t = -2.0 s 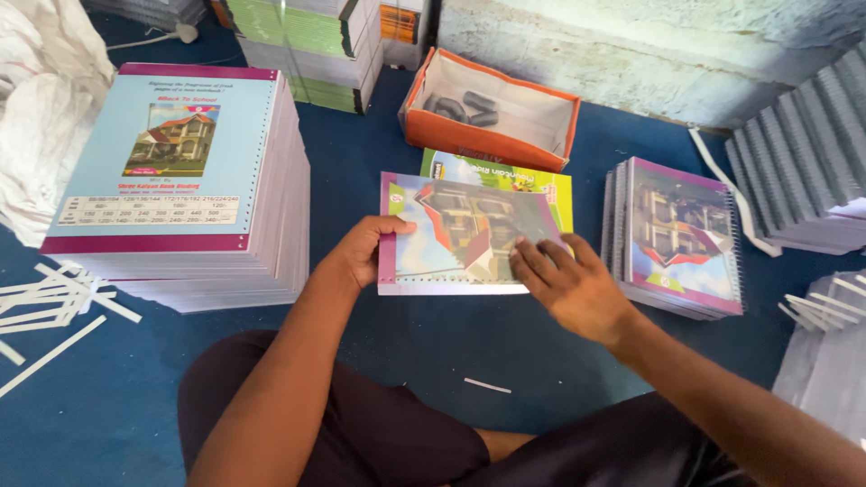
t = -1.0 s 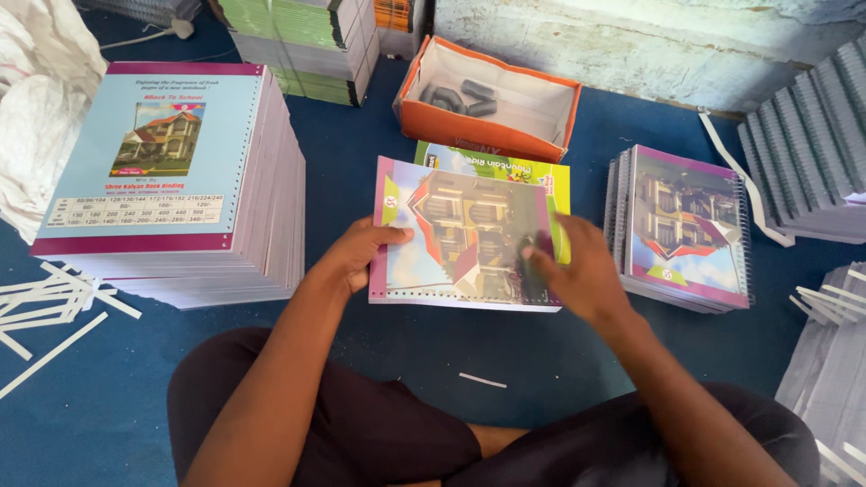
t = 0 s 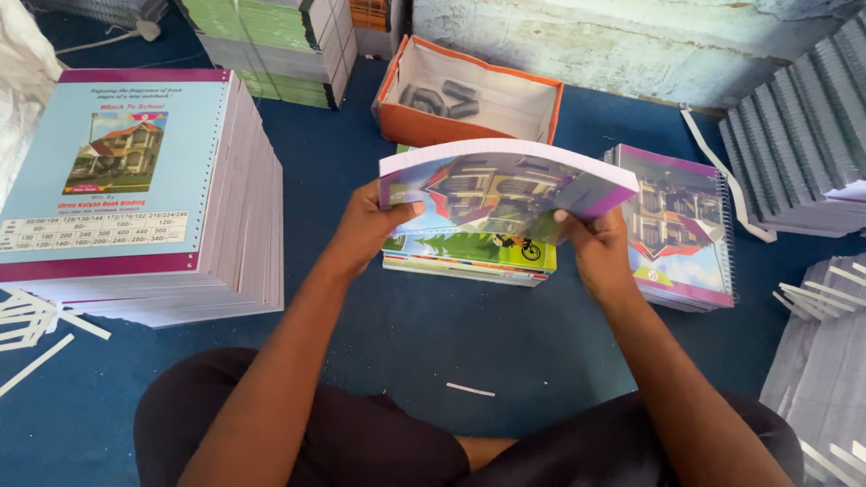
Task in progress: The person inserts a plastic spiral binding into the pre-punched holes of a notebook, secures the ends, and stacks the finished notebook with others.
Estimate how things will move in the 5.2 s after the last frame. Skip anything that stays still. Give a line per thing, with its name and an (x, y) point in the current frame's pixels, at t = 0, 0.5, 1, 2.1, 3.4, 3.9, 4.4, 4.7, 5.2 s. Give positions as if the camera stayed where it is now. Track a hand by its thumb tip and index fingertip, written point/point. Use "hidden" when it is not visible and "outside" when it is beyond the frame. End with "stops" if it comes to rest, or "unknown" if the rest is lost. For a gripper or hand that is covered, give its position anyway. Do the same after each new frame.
unbound punched notebook with house cover: (498, 189) (500, 192) (502, 194) (490, 201) (486, 226) (486, 226) (486, 220) (460, 239) (419, 263)
grey plastic spiral coil: (463, 110) (463, 110) (463, 110) (463, 110) (463, 110) (463, 110) (463, 110) (463, 110) (395, 111)
left hand: (422, 208)/(424, 184) (414, 198)/(407, 175) (414, 201)/(408, 183) (415, 199)/(413, 187) (421, 227)/(395, 193) (423, 229)/(414, 208) (424, 231)/(413, 210) (415, 165)/(411, 153) (385, 124)/(385, 108)
right hand: (559, 215)/(567, 192) (578, 217)/(579, 186) (562, 219)/(570, 197) (560, 222)/(555, 211) (547, 245)/(586, 209) (540, 238)/(552, 197) (485, 230)/(484, 216) (455, 255)/(459, 239) (403, 311)/(403, 285)

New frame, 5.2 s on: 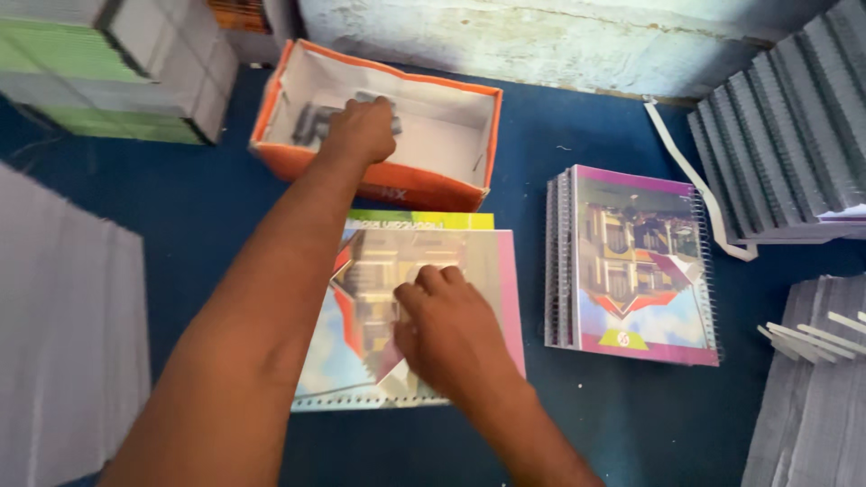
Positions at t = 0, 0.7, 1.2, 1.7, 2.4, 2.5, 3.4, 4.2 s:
unbound punched notebook with house cover: (399, 315) (405, 343) (465, 310) (516, 264) stops
grey plastic spiral coil: (390, 124) (407, 121) (469, 202) (501, 299) (518, 315) (524, 312) (531, 298) (542, 290)
left hand: (381, 136)/(381, 120) (410, 134)/(398, 121) (465, 203)/(461, 188) (467, 287)/(472, 276) (480, 303)/(481, 286) (471, 300)/(470, 285) (453, 289)/(468, 286) (467, 282)/(471, 285)
right hand: (402, 329)/(401, 303) (404, 356)/(407, 331) (456, 306)/(462, 288) (498, 288)/(486, 274) (568, 283)/(544, 289) (578, 271)/(553, 279) (599, 252)/(583, 261) (606, 249)/(594, 255)

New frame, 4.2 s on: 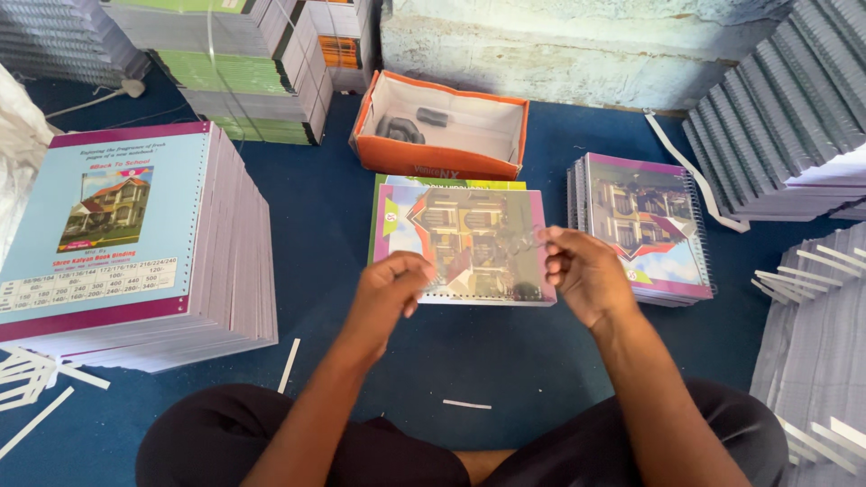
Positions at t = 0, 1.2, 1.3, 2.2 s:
grey plastic spiral coil: (480, 260) (342, 237) (370, 247) (479, 260)
left hand: (429, 270)/(433, 274) (314, 220)/(322, 219) (357, 224)/(365, 226) (464, 277)/(466, 270)
right hand: (558, 232)/(548, 239) (710, 203)/(701, 205) (666, 201)/(659, 205) (501, 273)/(494, 267)

